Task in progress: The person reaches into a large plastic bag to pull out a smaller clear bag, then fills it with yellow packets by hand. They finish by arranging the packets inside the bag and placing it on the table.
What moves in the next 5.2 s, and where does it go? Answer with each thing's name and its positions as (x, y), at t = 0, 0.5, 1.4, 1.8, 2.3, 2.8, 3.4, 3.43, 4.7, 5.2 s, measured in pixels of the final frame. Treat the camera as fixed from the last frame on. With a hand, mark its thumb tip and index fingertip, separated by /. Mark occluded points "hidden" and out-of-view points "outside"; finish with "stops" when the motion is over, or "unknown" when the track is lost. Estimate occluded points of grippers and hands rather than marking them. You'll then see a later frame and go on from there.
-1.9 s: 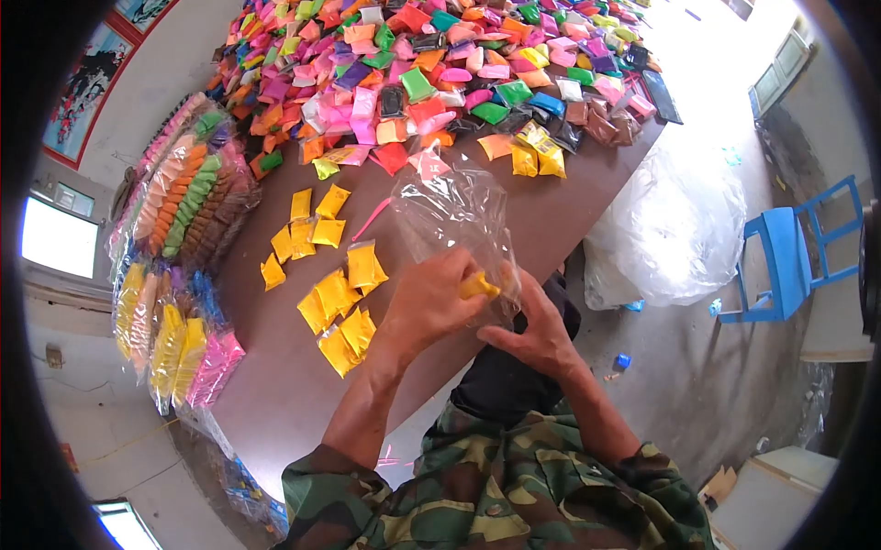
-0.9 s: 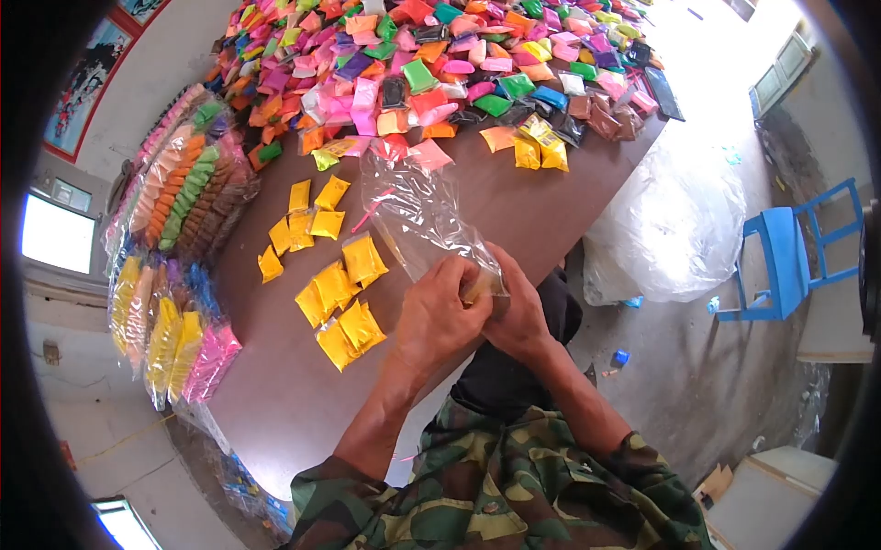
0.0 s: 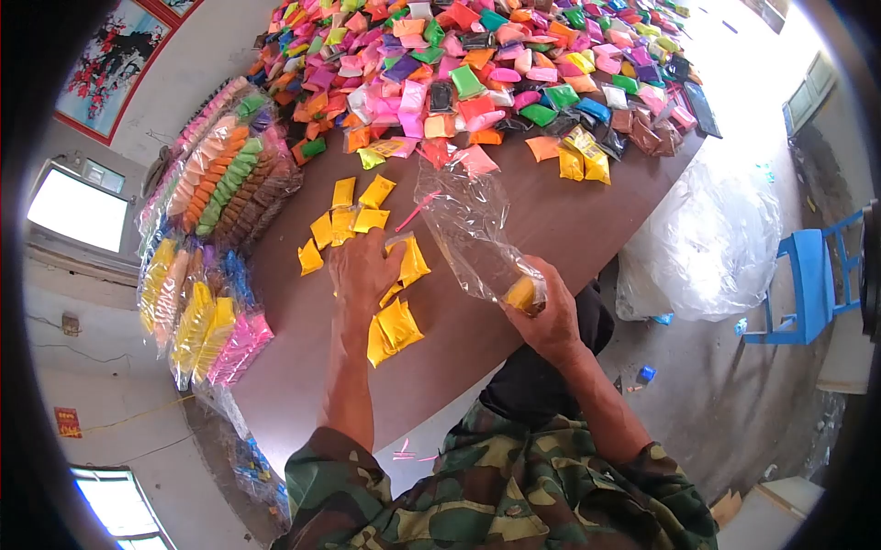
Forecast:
clear plastic bag: (472, 236) (470, 233) (483, 222) (479, 223) (483, 224) (477, 225) stops
yellow packets: (409, 260) (428, 277) (508, 264) (508, 267) (513, 279) (507, 282) (509, 280) (510, 280) (509, 269) (501, 271)
left hand: (400, 246)/(381, 243) (434, 269)/(412, 254) (510, 270)/(494, 253) (504, 279)/(502, 243) (505, 284)/(510, 257) (493, 287)/(500, 264) (490, 285)/(492, 268) (494, 284)/(495, 269) (506, 275)/(499, 265) (428, 289)/(421, 281)

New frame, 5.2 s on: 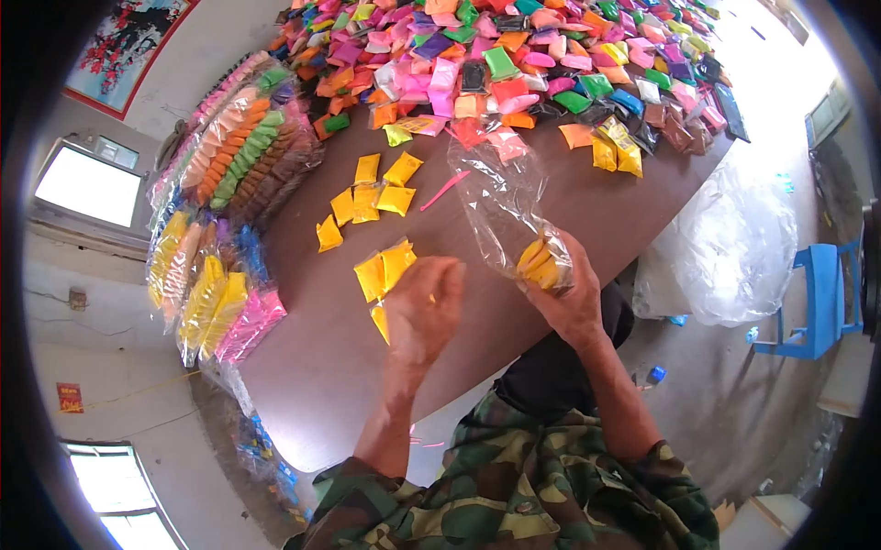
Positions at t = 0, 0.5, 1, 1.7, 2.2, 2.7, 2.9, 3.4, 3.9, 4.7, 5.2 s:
yellow packets: (545, 274) (547, 273) (548, 272) (546, 274) (548, 272) (548, 274) (549, 273) (555, 273) (543, 284) (547, 293) (549, 293)
yellow packets: (372, 278) (372, 275) (369, 276) (517, 226) (530, 232) (530, 233) (530, 232) (527, 232) (532, 237) (532, 249) (531, 249)
left hand: (456, 271)/(449, 262) (367, 282)/(355, 269) (369, 285)/(359, 268) (521, 240)/(505, 203) (528, 238)/(525, 216) (528, 240)/(524, 221) (527, 239)/(521, 222) (526, 237)/(519, 222) (528, 245)/(524, 231) (496, 255)/(489, 231) (409, 250)/(393, 242)
right hand: (525, 284)/(552, 233) (524, 284)/(552, 236) (525, 284)/(552, 235) (525, 285)/(552, 236) (529, 281)/(557, 232) (532, 290)/(557, 230) (545, 295)/(559, 232) (550, 293)/(561, 230) (540, 272)/(555, 220) (542, 259)/(546, 229) (545, 259)/(548, 233)

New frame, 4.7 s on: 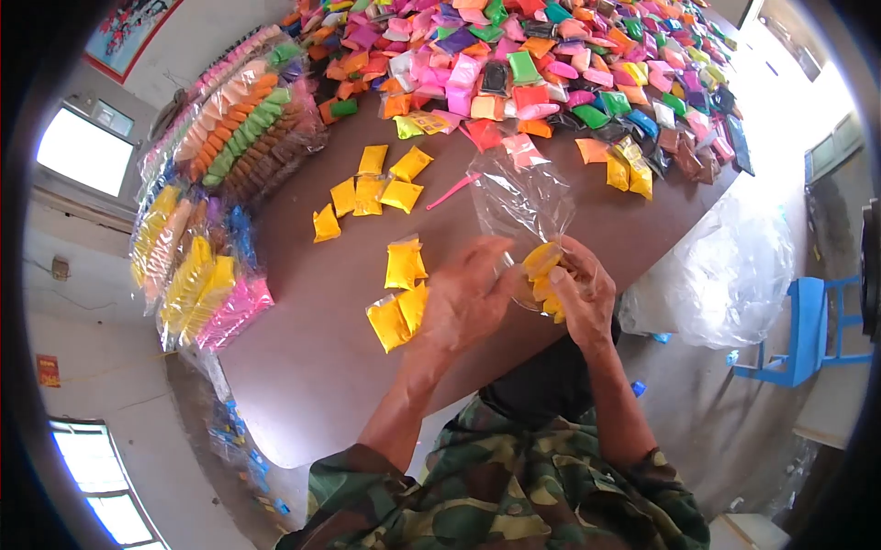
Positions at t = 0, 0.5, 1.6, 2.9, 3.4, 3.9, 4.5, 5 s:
yellow packets: (544, 286) (548, 285) (546, 268) (545, 266) (546, 263) (545, 265) (546, 284) (546, 280)
yellow packets: (405, 263) (413, 263) (530, 243) (520, 231) (519, 232) (527, 235) stops
left hand: (510, 266)/(505, 241) (413, 249)/(395, 240) (524, 216)/(508, 202) (513, 247)/(502, 208) (518, 248)/(509, 205) (526, 251)/(520, 213) (533, 245)/(527, 218) (429, 247)/(417, 226)

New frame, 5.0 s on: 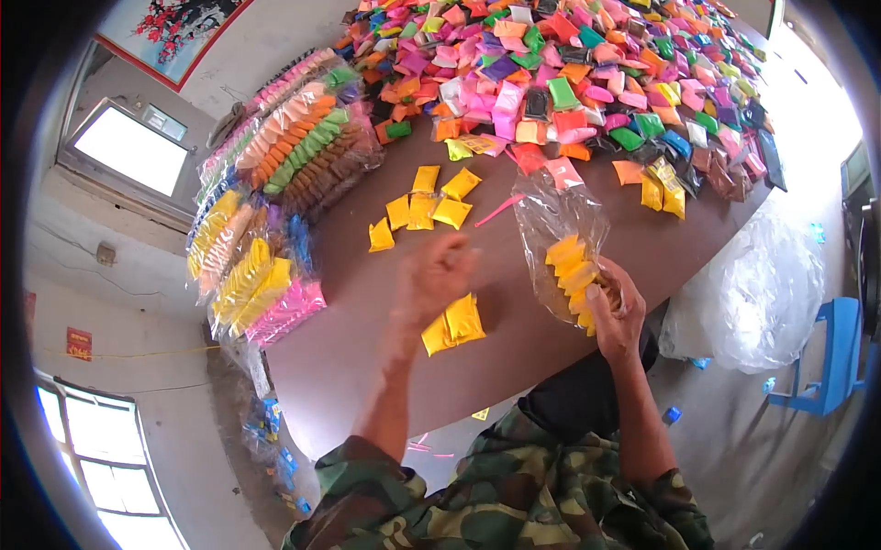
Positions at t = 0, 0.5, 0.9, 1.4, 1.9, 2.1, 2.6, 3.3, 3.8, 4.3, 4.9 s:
yellow packets: (436, 334) (439, 337) (427, 301) (554, 214) (564, 212) (554, 223) (558, 225) (564, 230) (558, 231) (556, 231) (563, 223)
yellow packets: (464, 319) (464, 319) (464, 319) (464, 319) (464, 319) (464, 319) (464, 319) (464, 319) (468, 320) (486, 297) (538, 191)
left hand: (474, 258)/(464, 240) (441, 337)/(429, 314) (424, 305)/(410, 289) (553, 225)/(536, 201) (563, 223)/(540, 208) (552, 240)/(529, 225) (557, 237)/(541, 224) (537, 245)/(524, 222) (466, 314)/(451, 291) (485, 301)/(472, 284) (554, 203)/(525, 185)

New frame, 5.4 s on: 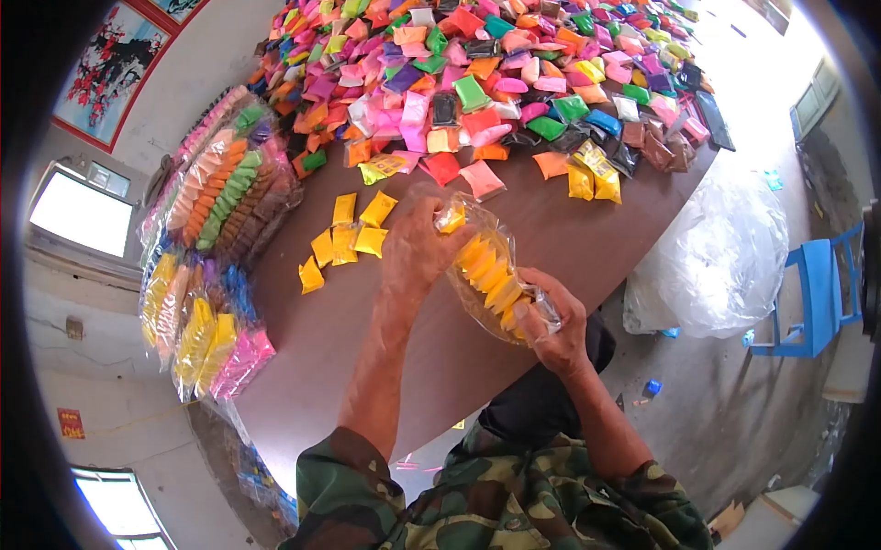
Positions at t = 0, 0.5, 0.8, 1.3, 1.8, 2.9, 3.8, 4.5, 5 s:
clear plastic bag: (485, 268) (482, 269) (483, 266) (483, 269) (482, 266) (455, 309) (420, 336) stops
yellow packets: (513, 320) (513, 322) (513, 321) (513, 322) (515, 322) (538, 328) (499, 331) (487, 335) (490, 333)
yellow packets: (504, 297) (503, 297) (503, 296) (504, 298) (505, 298) (506, 326) (467, 333) (466, 337) (474, 345)
yellow packets: (491, 278) (491, 278) (492, 277) (493, 280) (493, 279) (478, 320) (443, 340) (445, 342) (459, 356)
yellow packets: (480, 263) (480, 263) (480, 262) (481, 265) (480, 264) (453, 314) (419, 352) (427, 350) (444, 366)
yellow packets: (471, 250) (469, 250) (468, 250) (469, 252) (468, 250) (432, 310) (400, 363) (414, 361) hidden
yellow packets: (450, 216) (456, 221) (448, 227) (454, 232) (455, 236) (385, 327) (369, 382) (385, 378) (363, 376)
left hand: (466, 227)/(439, 211) (458, 226)/(447, 209) (454, 231)/(439, 220) (462, 237)/(443, 216) (451, 239)/(438, 222) (364, 294)/(361, 300) (345, 361)/(338, 358) (410, 359)/(390, 325) (457, 339)/(457, 325)
right hand: (517, 308)/(519, 278) (517, 308)/(519, 278) (516, 307)/(519, 278) (518, 307)/(521, 279) (517, 306)/(520, 278) (545, 283)/(532, 274) (493, 284)/(492, 277) stops

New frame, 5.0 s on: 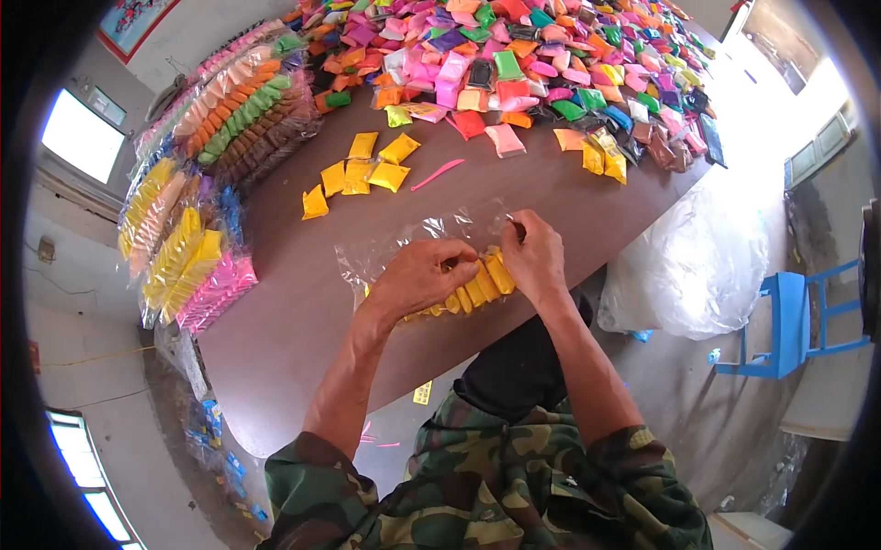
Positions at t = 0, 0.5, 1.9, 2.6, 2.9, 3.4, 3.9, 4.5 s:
yellow packets: (450, 301) hidden (437, 288) (439, 291) (440, 291) (441, 288) (440, 289) (438, 298)
yellow packets: (372, 291) (378, 292) (387, 300) (394, 299) (399, 292) (406, 303) (406, 300) (407, 311)
left hand: (472, 269)/(470, 259) (495, 267)/(497, 236) (375, 295)/(362, 271) (429, 339)/(423, 303) (427, 329)/(419, 311) (425, 298)/(413, 293) (424, 295)/(416, 293) (425, 292)/(431, 272)
right hand: (510, 224)/(511, 224) (509, 225)/(509, 226) (529, 253)/(532, 241) (508, 318)/(496, 286) (491, 308)/(496, 303) (481, 287)/(488, 282) (477, 286)/(479, 283) (461, 287)/(451, 266)

